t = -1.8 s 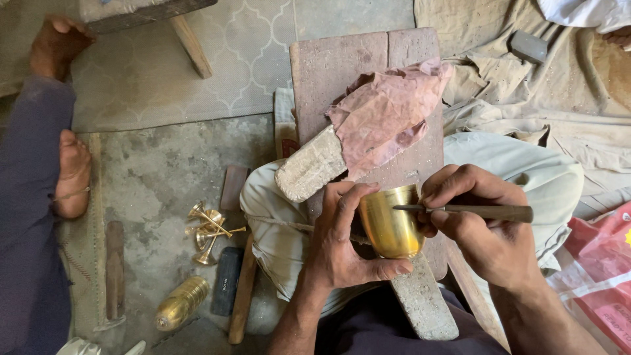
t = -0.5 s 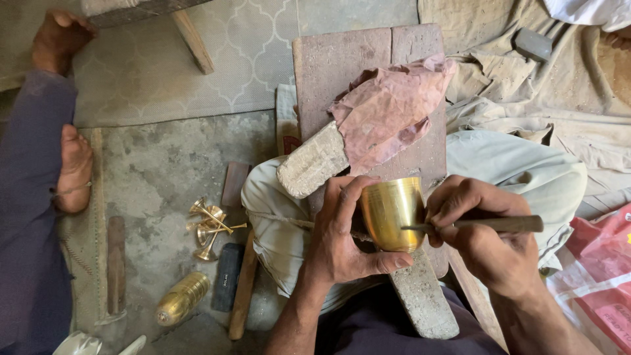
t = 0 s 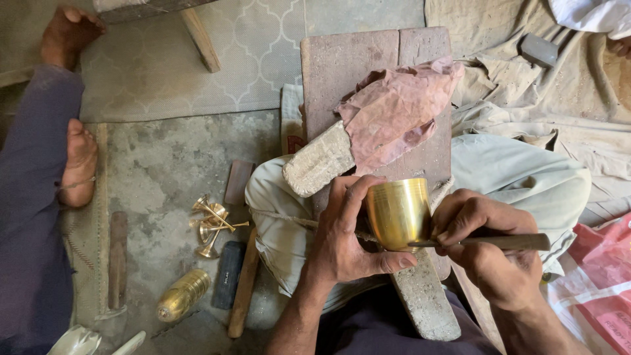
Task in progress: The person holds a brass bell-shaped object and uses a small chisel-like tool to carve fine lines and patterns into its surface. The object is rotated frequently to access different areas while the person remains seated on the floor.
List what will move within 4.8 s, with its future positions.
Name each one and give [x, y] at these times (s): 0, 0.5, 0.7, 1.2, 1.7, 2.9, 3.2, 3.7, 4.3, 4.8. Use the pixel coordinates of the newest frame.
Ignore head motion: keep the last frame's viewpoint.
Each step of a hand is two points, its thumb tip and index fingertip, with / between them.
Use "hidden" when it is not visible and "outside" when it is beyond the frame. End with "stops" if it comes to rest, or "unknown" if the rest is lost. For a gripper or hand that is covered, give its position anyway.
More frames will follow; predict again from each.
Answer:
small engraving chisel with dark handle: [482, 243] [478, 213] [479, 212] [479, 212] [490, 196] [474, 209] [475, 221] [466, 221] [454, 217] [457, 224]
right hand: [456, 252]/[449, 246] [458, 222]/[445, 206] [456, 215]/[444, 206] [454, 215]/[444, 210] [469, 197]/[461, 193] [447, 211]/[443, 202] [446, 227]/[441, 220] [437, 225]/[437, 215] [422, 221]/[428, 213] [428, 226]/[426, 218]

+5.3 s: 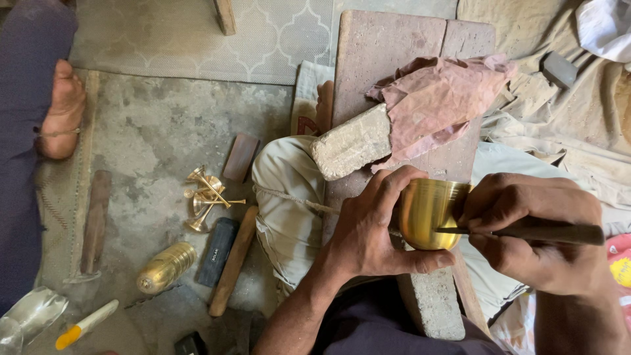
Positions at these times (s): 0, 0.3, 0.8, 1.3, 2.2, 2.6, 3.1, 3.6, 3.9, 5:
brass bell-shaped cup: [432, 213] [431, 213] [431, 214] [433, 215] [426, 211] [414, 210] [407, 211] [405, 213] [405, 214] [415, 217]
small engraving chisel with dark handle: [520, 233] [522, 232] [530, 235] [533, 242] [506, 217] [533, 212] [505, 218] [486, 210] [484, 210] [502, 235]
left hand: [447, 268]/[411, 173] [447, 267]/[413, 174] [449, 268]/[414, 176] [450, 271]/[411, 175] [448, 269]/[393, 171] [436, 260]/[382, 173] [426, 254]/[380, 180] [424, 258]/[381, 184] [427, 258]/[382, 186] [434, 267]/[391, 183]
right hand: [486, 239]/[484, 236] [485, 240]/[490, 236] [494, 247]/[500, 245] [493, 248]/[504, 250] [485, 222]/[490, 211] [515, 207]/[512, 197] [484, 219]/[482, 210] [464, 212]/[467, 204] [464, 213]/[469, 201] [469, 232]/[473, 229]

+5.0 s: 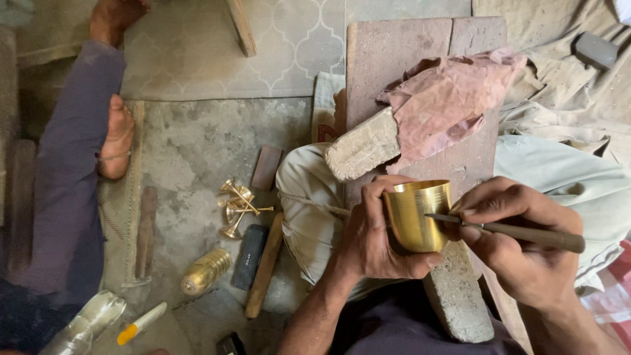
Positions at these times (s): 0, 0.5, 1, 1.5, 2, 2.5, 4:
small engraving chisel with dark handle: [505, 230] [502, 218] [502, 229] [505, 258] [507, 205] [508, 203] [506, 267]
right hand: [471, 228]/[474, 225] [467, 221]/[466, 211] [468, 232]/[466, 223] [466, 255]/[468, 250] [478, 211]/[485, 199] [475, 208]/[487, 198] [464, 254]/[481, 250]

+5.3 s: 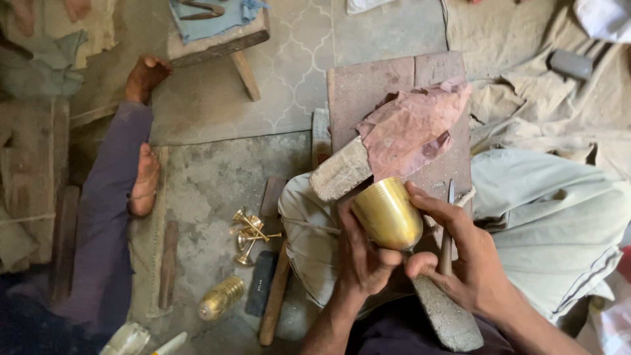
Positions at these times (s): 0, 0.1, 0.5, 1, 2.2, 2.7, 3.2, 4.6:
brass bell-shaped cup: [387, 213] [383, 217] [386, 196] [386, 203] [400, 204] [412, 209] [413, 213] [416, 214]
small engraving chisel with dark handle: [448, 229] [442, 224] [449, 187] [452, 166] [474, 192] [477, 189] [476, 184] [469, 193]
left hand: [392, 261]/[363, 192] [368, 262]/[358, 192] [405, 260]/[391, 220] [390, 240]/[360, 209] [413, 224]/[368, 183] [438, 233]/[382, 194] [434, 227]/[389, 202] [439, 241]/[390, 204]
right hand: [401, 269]/[418, 197] [402, 280]/[410, 199] [412, 186]/[420, 163] [417, 187]/[421, 160] [451, 194]/[449, 184] [446, 190]/[451, 184] [445, 184]/[450, 184] [430, 201]/[438, 192]

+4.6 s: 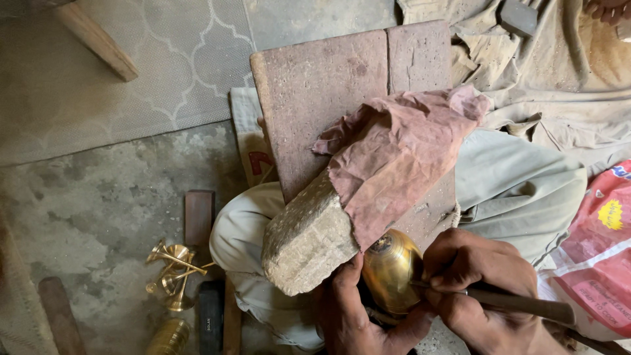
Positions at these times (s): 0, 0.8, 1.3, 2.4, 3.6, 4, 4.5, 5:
small engraving chisel with dark handle: [493, 299] [488, 328] [488, 329] [482, 347] [497, 278] [478, 282] [485, 293] [486, 310]
left hand: [427, 309]/[358, 257] [433, 315]/[357, 252] [432, 311]/[359, 252] [434, 317]/[358, 253] [430, 320]/[357, 244] [432, 318]/[354, 245] [429, 315]/[357, 241] [425, 318]/[356, 246]
right hand: [433, 294]/[446, 287] [438, 299]/[453, 299] [434, 300]/[450, 300] [433, 323]/[438, 315] [450, 274]/[456, 266] [430, 273]/[436, 269] [431, 279]/[443, 276] [432, 295]/[442, 287]

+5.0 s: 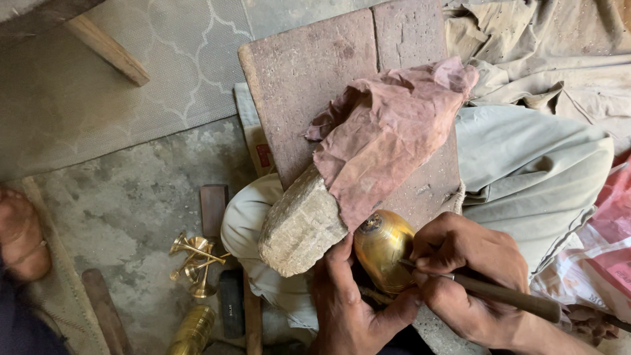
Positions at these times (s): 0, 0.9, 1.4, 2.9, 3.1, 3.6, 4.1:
small engraving chisel with dark handle: [479, 287] [475, 314] [466, 324] [467, 332] [469, 330] [475, 333] [544, 260]
left hand: [420, 296]/[353, 227] [422, 289]/[354, 231] [420, 292]/[353, 229] [420, 299]/[350, 225] [419, 299]/[349, 223] [420, 303]/[352, 225] [395, 290]/[342, 223]
right hand: [426, 273]/[435, 265] [424, 285]/[438, 280] [420, 290]/[434, 281] [418, 287]/[430, 284] [422, 291]/[431, 285] [420, 306]/[423, 297] [488, 251]/[491, 243]

